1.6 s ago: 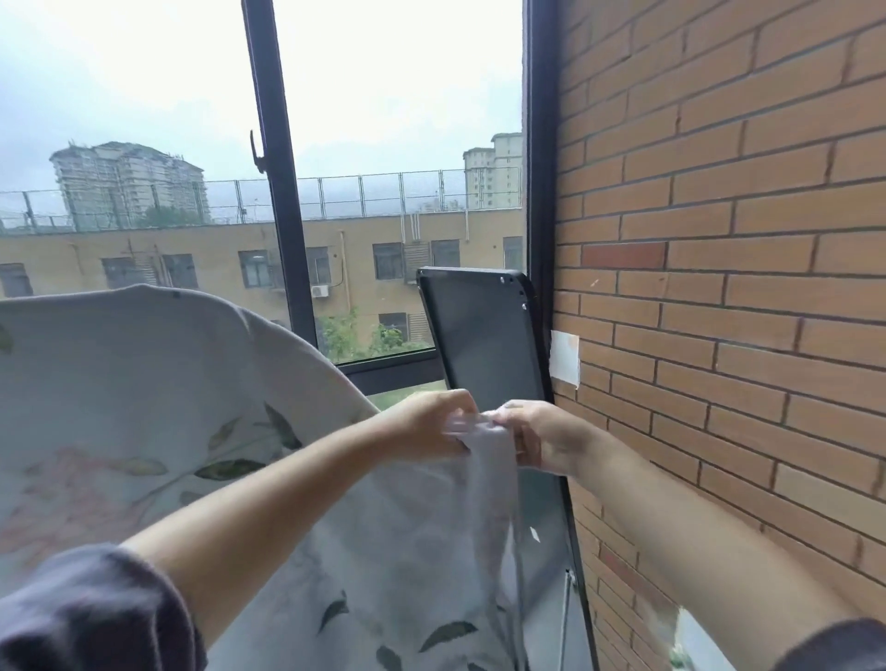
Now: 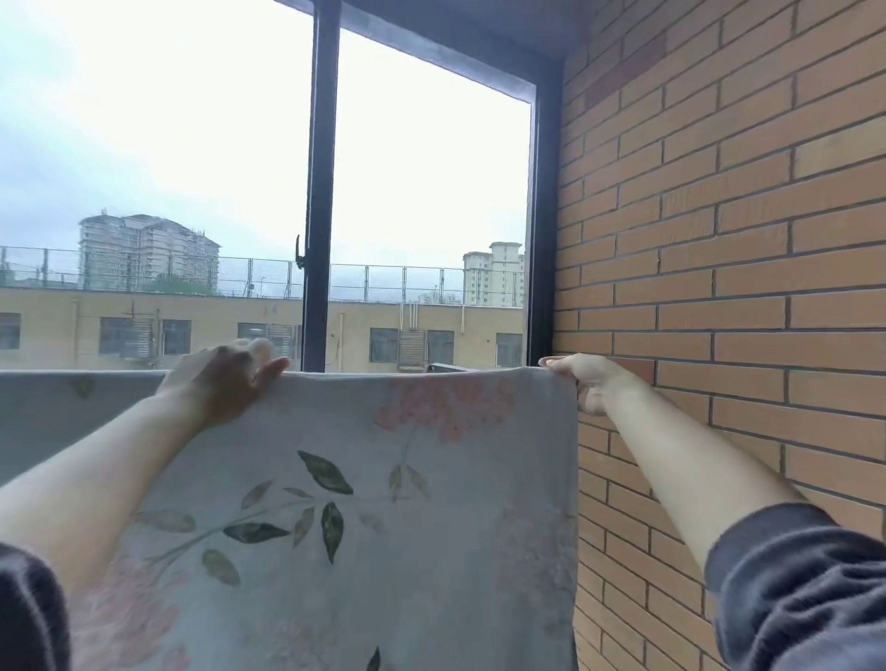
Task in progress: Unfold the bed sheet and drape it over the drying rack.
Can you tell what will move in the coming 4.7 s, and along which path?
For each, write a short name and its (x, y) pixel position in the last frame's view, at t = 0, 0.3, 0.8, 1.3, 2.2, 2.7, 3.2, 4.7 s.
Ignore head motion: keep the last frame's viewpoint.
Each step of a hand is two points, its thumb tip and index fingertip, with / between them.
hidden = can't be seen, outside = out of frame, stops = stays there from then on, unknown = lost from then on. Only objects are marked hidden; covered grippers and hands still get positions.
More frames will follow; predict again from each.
white floral bed sheet: (305, 519) (300, 519) (293, 528) (264, 536) (114, 569) (33, 579) outside outside
left hand: (288, 355)/(258, 372) (262, 351)/(234, 376) (260, 344)/(242, 369) (260, 345)/(245, 365) (257, 349)/(245, 363) (156, 366)/(131, 382) outside outside
right hand: (548, 370)/(540, 369) (541, 371)/(534, 372) (544, 358)/(544, 355) (501, 396)/(491, 392) (319, 436)/(308, 436) (246, 389)/(251, 401) (153, 353)/(179, 384) outside

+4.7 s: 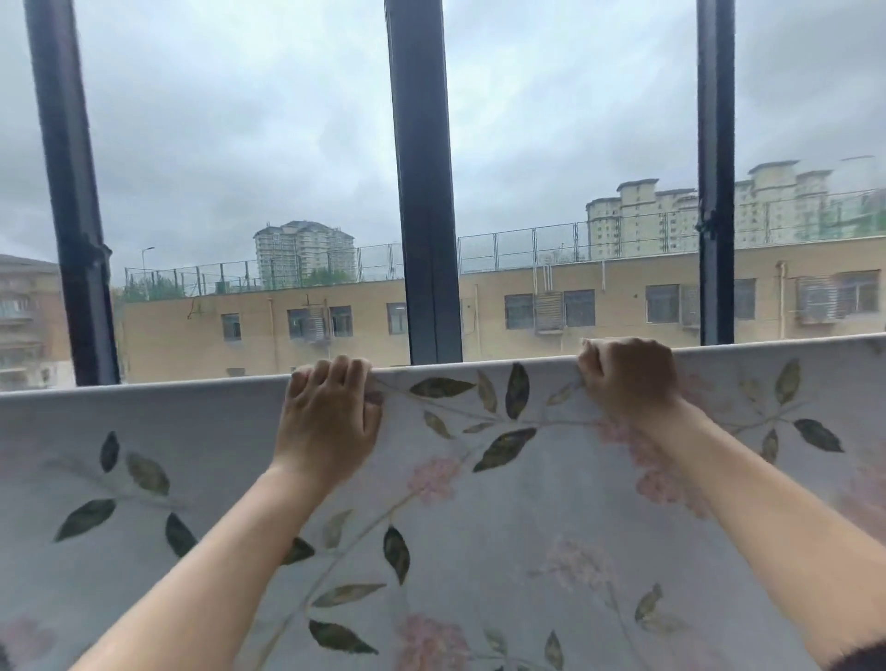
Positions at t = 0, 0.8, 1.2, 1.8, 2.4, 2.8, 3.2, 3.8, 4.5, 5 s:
white floral bed sheet: (457, 519) (244, 523) (154, 545) (7, 582) outside outside outside outside outside outside
left hand: (367, 398)/(360, 384) (114, 411)/(121, 400) (98, 413)/(109, 399) outside outside outside outside outside outside outside
right hand: (587, 338)/(602, 376) (368, 351)/(388, 387) (159, 362)/(193, 403) (31, 369)/(52, 416) outside outside outside outside outside outside

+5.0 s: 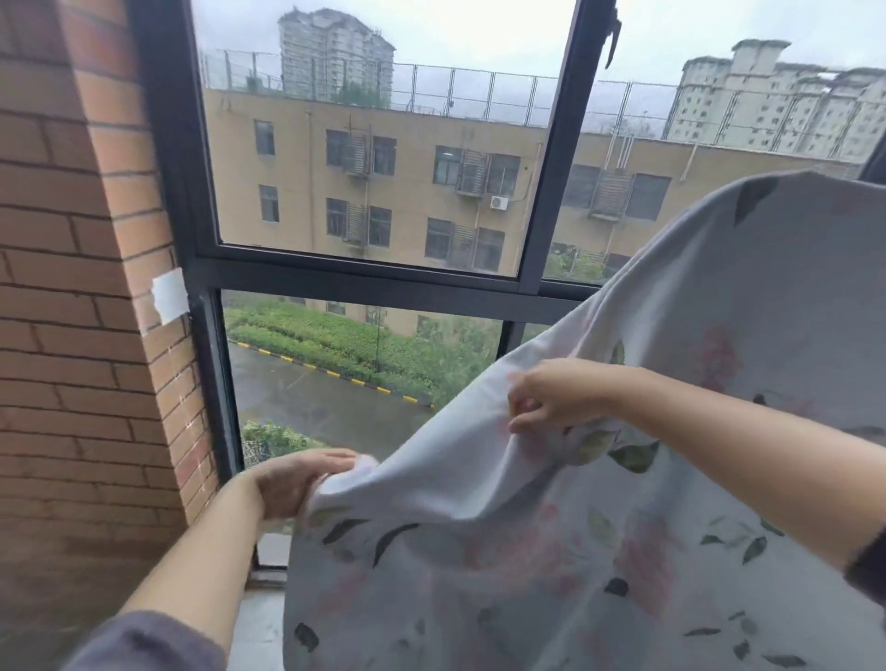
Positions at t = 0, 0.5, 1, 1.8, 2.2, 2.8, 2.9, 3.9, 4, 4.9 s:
white floral bed sheet: (637, 477) (617, 422) (585, 355) (568, 324) (561, 331) (558, 340) (565, 351) (823, 339) (828, 350) (656, 369)
left hand: (359, 449)/(371, 463) (278, 314)/(309, 323) (194, 167)/(225, 175) (144, 104)/(154, 113) (142, 124)/(154, 131) (133, 130)/(156, 143) (159, 147)/(178, 160) (508, 190)/(511, 185) (487, 172)/(478, 167) (270, 225)/(258, 216)
right hand: (511, 426)/(518, 423) (518, 320)/(513, 323) (553, 227)/(548, 195) (642, 151)/(632, 161) (633, 158)/(628, 168) (635, 169)/(631, 178) (629, 187)/(624, 190) (545, 264)/(533, 273) (518, 278)/(506, 280) (716, 174)/(715, 203)

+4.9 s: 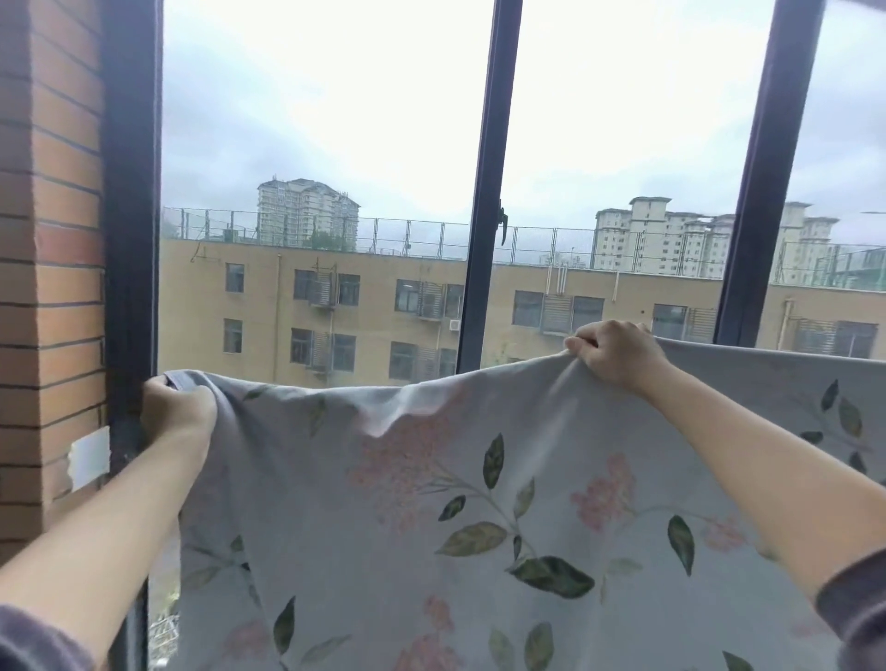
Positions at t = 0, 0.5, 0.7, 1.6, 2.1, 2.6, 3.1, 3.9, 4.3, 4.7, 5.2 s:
white floral bed sheet: (554, 512) (628, 503) (673, 499) (737, 486) (807, 486) (881, 493) outside outside outside outside outside
left hand: (193, 397)/(185, 387) (286, 382)/(281, 379) (349, 412)/(352, 416) (649, 343)/(624, 335) (666, 336)/(627, 359) (730, 335)/(690, 364) (835, 348)/(821, 382) outside outside outside outside
right hand: (571, 338)/(577, 359) (613, 328)/(621, 350) (637, 328)/(650, 351) (711, 338)/(710, 344) (799, 352)/(789, 365) outside outside outside outside outside outside

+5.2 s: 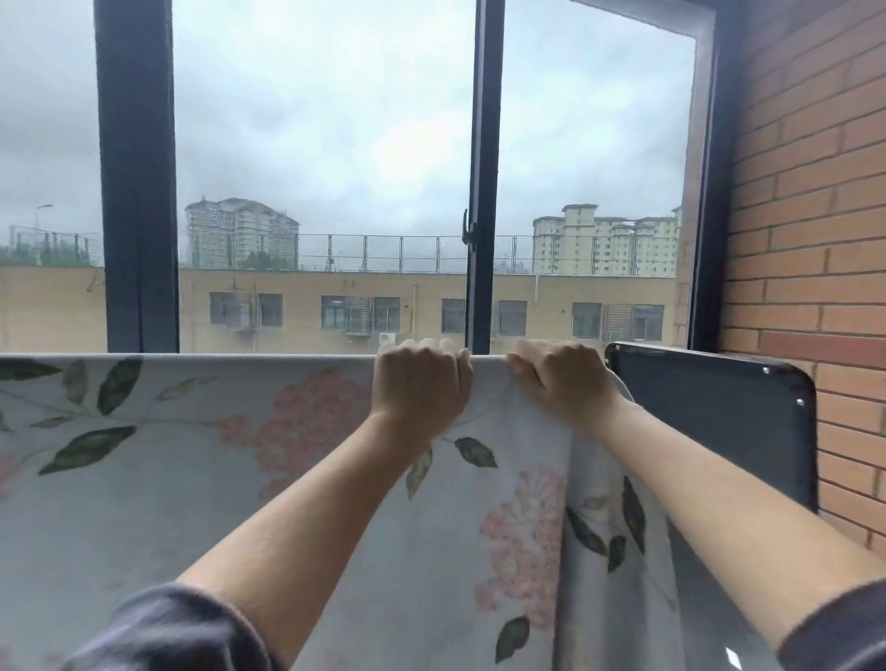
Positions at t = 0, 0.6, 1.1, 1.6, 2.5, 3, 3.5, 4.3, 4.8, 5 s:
white floral bed sheet: (388, 526) (428, 530) (449, 528) (450, 525) (459, 538) (274, 531) (274, 531) (274, 531) outside outside
left hand: (465, 343)/(442, 373) (529, 345)/(506, 357) (558, 354)/(530, 357) (542, 334)/(527, 355) (585, 375)/(561, 364) (471, 596)/(478, 530) outside unknown
right hand: (513, 353)/(531, 369) (624, 443)/(639, 469) (659, 483)/(680, 494) (638, 467)/(634, 471) (691, 488)/(671, 496) (566, 583)/(563, 528) outside unknown

